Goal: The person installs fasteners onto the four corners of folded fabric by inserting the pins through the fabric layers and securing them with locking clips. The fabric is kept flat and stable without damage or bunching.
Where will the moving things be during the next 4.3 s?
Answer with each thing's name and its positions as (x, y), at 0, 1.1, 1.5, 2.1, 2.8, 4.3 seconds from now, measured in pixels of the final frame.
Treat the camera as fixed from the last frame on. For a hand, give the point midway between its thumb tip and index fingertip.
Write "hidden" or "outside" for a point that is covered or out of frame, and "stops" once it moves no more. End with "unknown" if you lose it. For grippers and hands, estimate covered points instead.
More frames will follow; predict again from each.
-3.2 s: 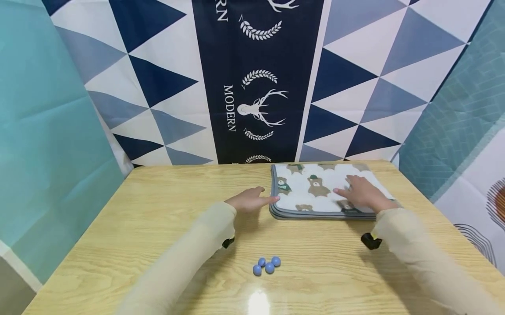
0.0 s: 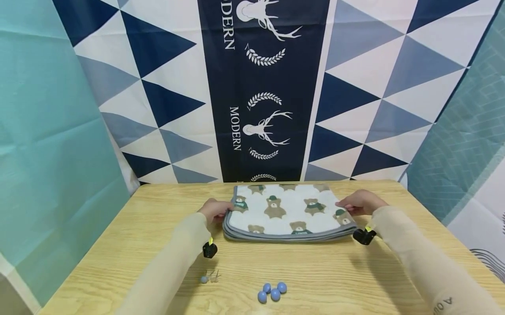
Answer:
folded bear-print fabric: (287, 211) (261, 212) (257, 212) stops
left hand: (238, 209) (215, 213) (210, 213) (208, 216) (207, 215) (223, 272)
right hand: (348, 207) (321, 208) (317, 209) (317, 212) (317, 214) (235, 234)

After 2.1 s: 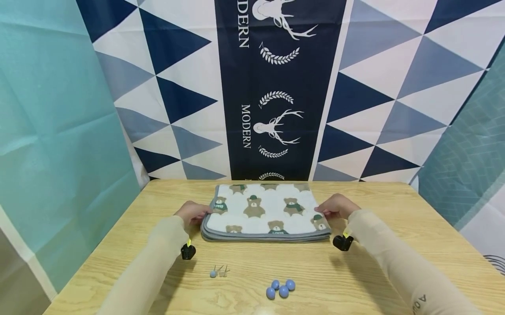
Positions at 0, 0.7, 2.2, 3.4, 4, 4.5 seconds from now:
pale flat-headed fastener pin: (223, 273) (223, 273) hidden hidden (219, 216) (219, 209)
left hand: (217, 212) (216, 212) (232, 268) (233, 262) (228, 218) (229, 207)
right hand: (325, 212) (325, 214) (244, 231) (228, 227) (234, 202) (235, 200)

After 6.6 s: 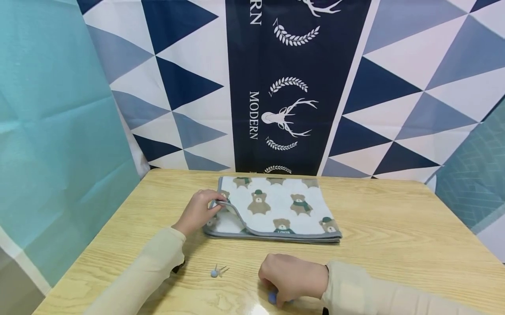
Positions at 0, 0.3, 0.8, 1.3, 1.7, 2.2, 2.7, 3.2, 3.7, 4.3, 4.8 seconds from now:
round blue locking cap: (269, 275) (264, 269) (255, 259) (249, 204) (242, 194) (240, 192) (237, 192) (236, 193) (235, 194) (233, 196) (230, 195)
right hand: (285, 296) (281, 293) (263, 261) (257, 207) (251, 195) (248, 193) (246, 194) (245, 195) (245, 196) (242, 197) (240, 201)

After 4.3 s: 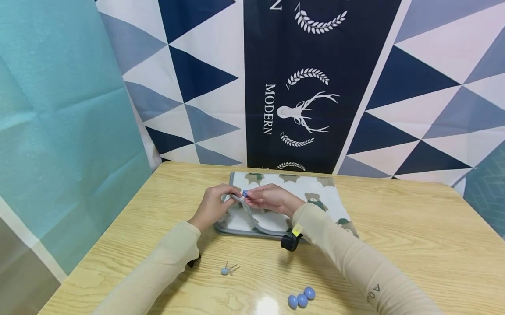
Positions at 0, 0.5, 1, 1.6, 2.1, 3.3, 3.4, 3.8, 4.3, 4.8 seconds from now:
blue-headed fastener pin: (224, 271) (224, 271) (224, 271) (224, 271) (224, 271) (225, 271) (224, 270) (224, 249) (223, 225) hidden
left hand: (247, 197) (246, 195) (242, 197) (234, 219) (238, 256) (236, 274) (235, 274) (231, 266) (234, 228) (245, 199)
right hand: (254, 195) (252, 200) (271, 181) (298, 169) (305, 174) (248, 221) (244, 227) (242, 228) (249, 201) (255, 187)

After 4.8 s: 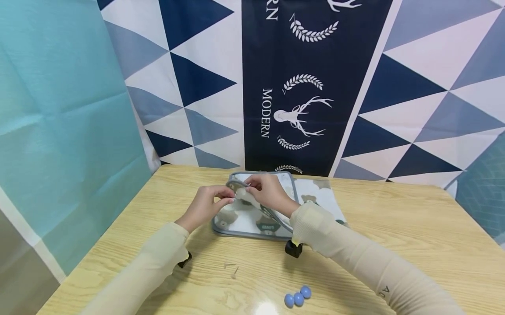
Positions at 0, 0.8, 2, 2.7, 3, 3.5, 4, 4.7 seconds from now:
round blue locking cap: (305, 292) (305, 292) (305, 292) (305, 292) (305, 292) (305, 292) (306, 291) (303, 278)
right hand: (253, 188) (251, 189) (250, 191) (251, 195) (260, 201) (289, 267) (313, 291) (308, 278)

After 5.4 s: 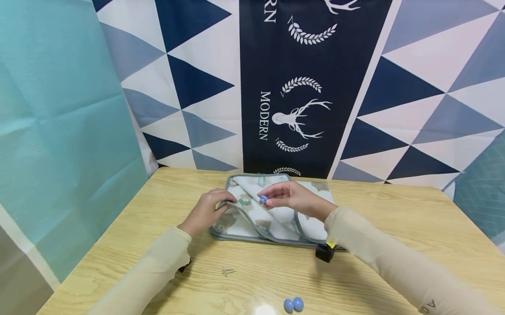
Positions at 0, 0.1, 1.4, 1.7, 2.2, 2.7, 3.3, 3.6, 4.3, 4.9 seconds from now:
round blue locking cap: (263, 199) (256, 195) (243, 190) stops
right hand: (271, 200) (265, 195) (252, 191) stops

